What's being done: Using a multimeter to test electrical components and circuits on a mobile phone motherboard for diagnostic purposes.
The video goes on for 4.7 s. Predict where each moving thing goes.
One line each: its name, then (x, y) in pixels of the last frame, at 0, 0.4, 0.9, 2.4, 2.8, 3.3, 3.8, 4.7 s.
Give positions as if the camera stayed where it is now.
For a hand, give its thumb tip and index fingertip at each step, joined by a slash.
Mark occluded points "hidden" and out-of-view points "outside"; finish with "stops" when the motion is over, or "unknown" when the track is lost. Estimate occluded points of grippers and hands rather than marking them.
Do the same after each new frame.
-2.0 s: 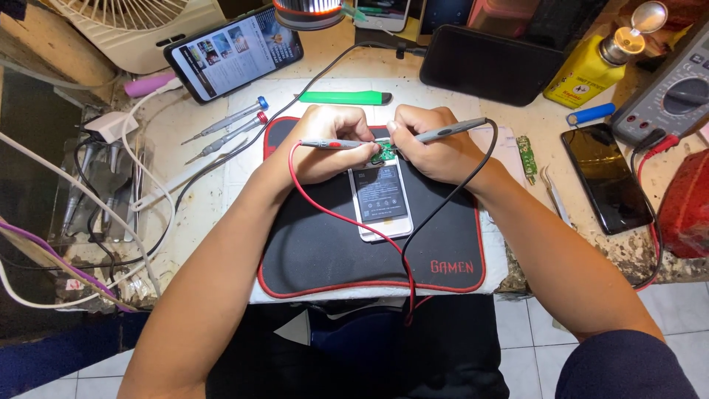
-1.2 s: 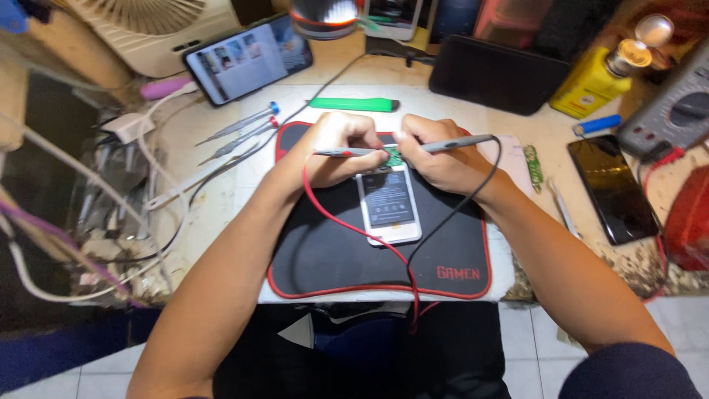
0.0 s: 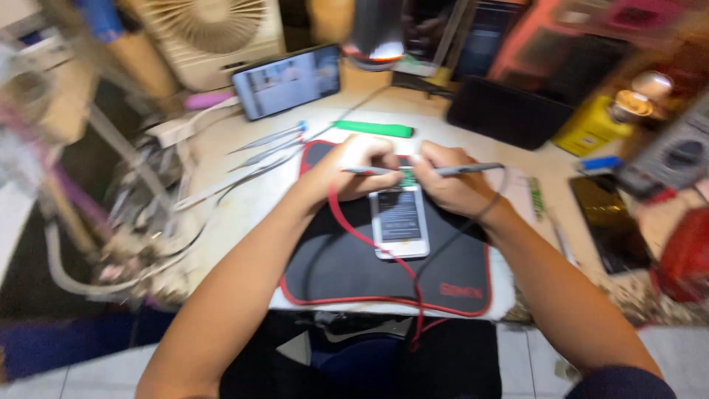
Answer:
right hand: (413, 156)/(428, 172) (415, 155)/(425, 174) (412, 160)/(426, 177) (412, 161)/(420, 184) stops

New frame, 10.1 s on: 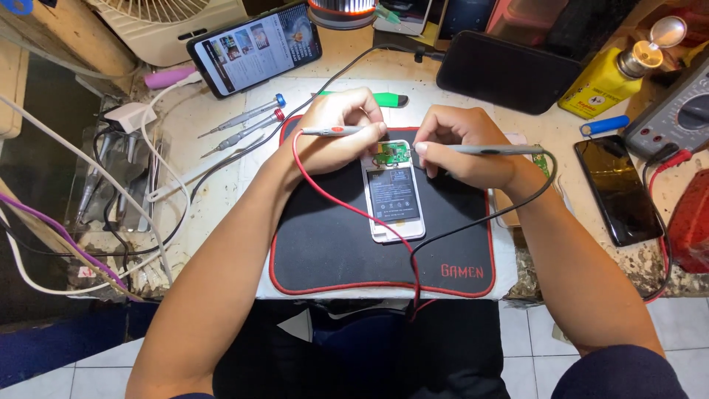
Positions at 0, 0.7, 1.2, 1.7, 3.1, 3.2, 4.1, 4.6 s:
grey multimeter probe with red lead: (336, 131) (332, 137) (344, 138) (352, 145) (350, 148) (348, 147) (345, 146) (353, 142)
grey multimeter probe with black lead: (490, 150) (479, 147) (480, 167) (466, 177) (450, 180) (447, 179) (441, 187) (454, 200)
opened white phone with green circuit board: (392, 191) (409, 189) (419, 187) stops
left hand: (383, 134)/(385, 135) (369, 142)/(367, 149) (390, 141)/(393, 137) (398, 154)/(395, 150) (399, 157)/(394, 157) (400, 159)/(398, 157) (397, 159)/(397, 156) (393, 155)/(391, 154)
right hand: (416, 148)/(415, 156) (408, 194)/(409, 212) (422, 169)/(415, 155) (419, 170)/(414, 166) (411, 169)/(412, 168) (411, 168)/(410, 170) (407, 173)/(413, 173) (414, 179)/(412, 170)

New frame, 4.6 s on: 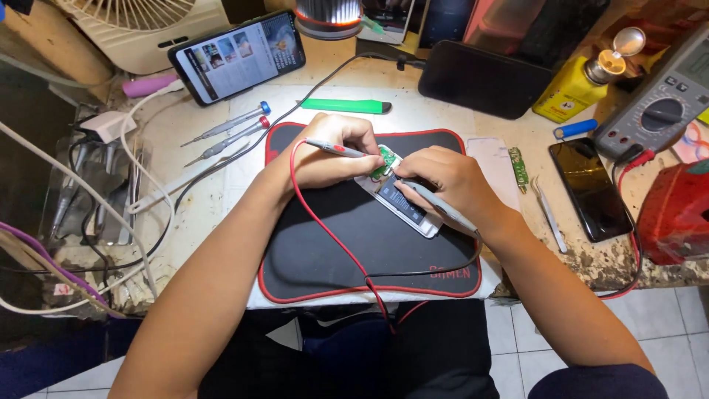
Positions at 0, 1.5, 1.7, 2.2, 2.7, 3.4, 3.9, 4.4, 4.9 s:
grey multimeter probe with black lead: (438, 204) (440, 200) (440, 200) (433, 202) (431, 202) (450, 185) (442, 190) (435, 197) (442, 201)

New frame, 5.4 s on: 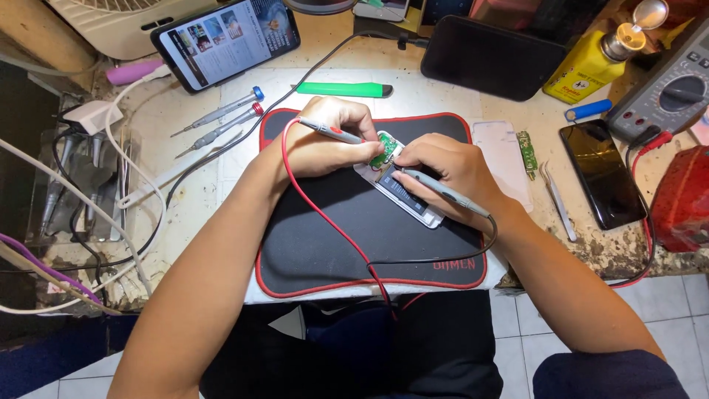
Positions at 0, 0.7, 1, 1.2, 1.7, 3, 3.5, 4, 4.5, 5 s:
grey multimeter probe with red lead: (335, 132) (332, 138) (332, 139) (333, 138) (332, 139) (340, 154) (346, 158) (342, 137) (358, 155) (366, 150)
grey multimeter probe with black lead: (443, 191) (432, 196) (430, 197) (432, 195) (431, 195) (466, 155) (487, 143) (473, 164) (481, 173) (464, 175)
opened white phone with green circuit board: (400, 183) (400, 183) (400, 183) (400, 183) (400, 183) (409, 182) (409, 178) (403, 164) (408, 143) (397, 149)
left hand: (377, 152)/(374, 150) (379, 153)/(375, 151) (387, 154)/(383, 151) (387, 155)/(384, 152) (386, 155)/(384, 151) (364, 174)/(355, 128) (366, 165)/(355, 123) (367, 129)/(354, 110) (398, 158)/(387, 144) (402, 153)/(390, 129)
right hand: (399, 170)/(396, 166) (393, 172)/(395, 165) (396, 171)/(398, 169) (396, 171)/(398, 170) (397, 172)/(395, 171) (436, 130)/(414, 131) (435, 134)/(412, 145) (414, 149)/(409, 134) (427, 137)/(427, 128) (417, 142)/(417, 136)

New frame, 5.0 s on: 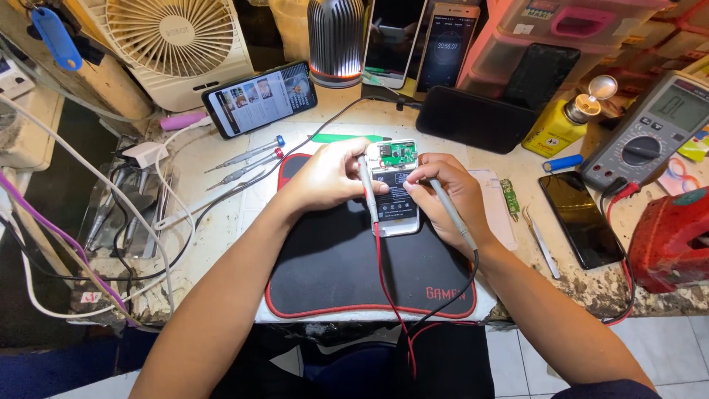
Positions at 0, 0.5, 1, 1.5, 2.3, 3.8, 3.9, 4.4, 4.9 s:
grey multimeter probe with red lead: (368, 188) (354, 168) (352, 173) (366, 177) (336, 165) (342, 184) stops
grey multimeter probe with black lead: (452, 213) (435, 225) (434, 229) (430, 229) (462, 179) (451, 192) stops
opened white phone with green circuit board: (394, 188) (386, 203) (386, 206) (383, 222) stops
left hand: (398, 192)/(388, 172) (372, 161)/(371, 142) (370, 163)/(373, 144) (378, 171)/(373, 152) (365, 143)/(369, 145) (384, 199)/(381, 196) stops
right hand: (411, 184)/(411, 179) (401, 200)/(398, 193) (402, 199)/(398, 195) (398, 200)/(398, 198) (420, 137)/(428, 133) (401, 187)/(402, 199) stops

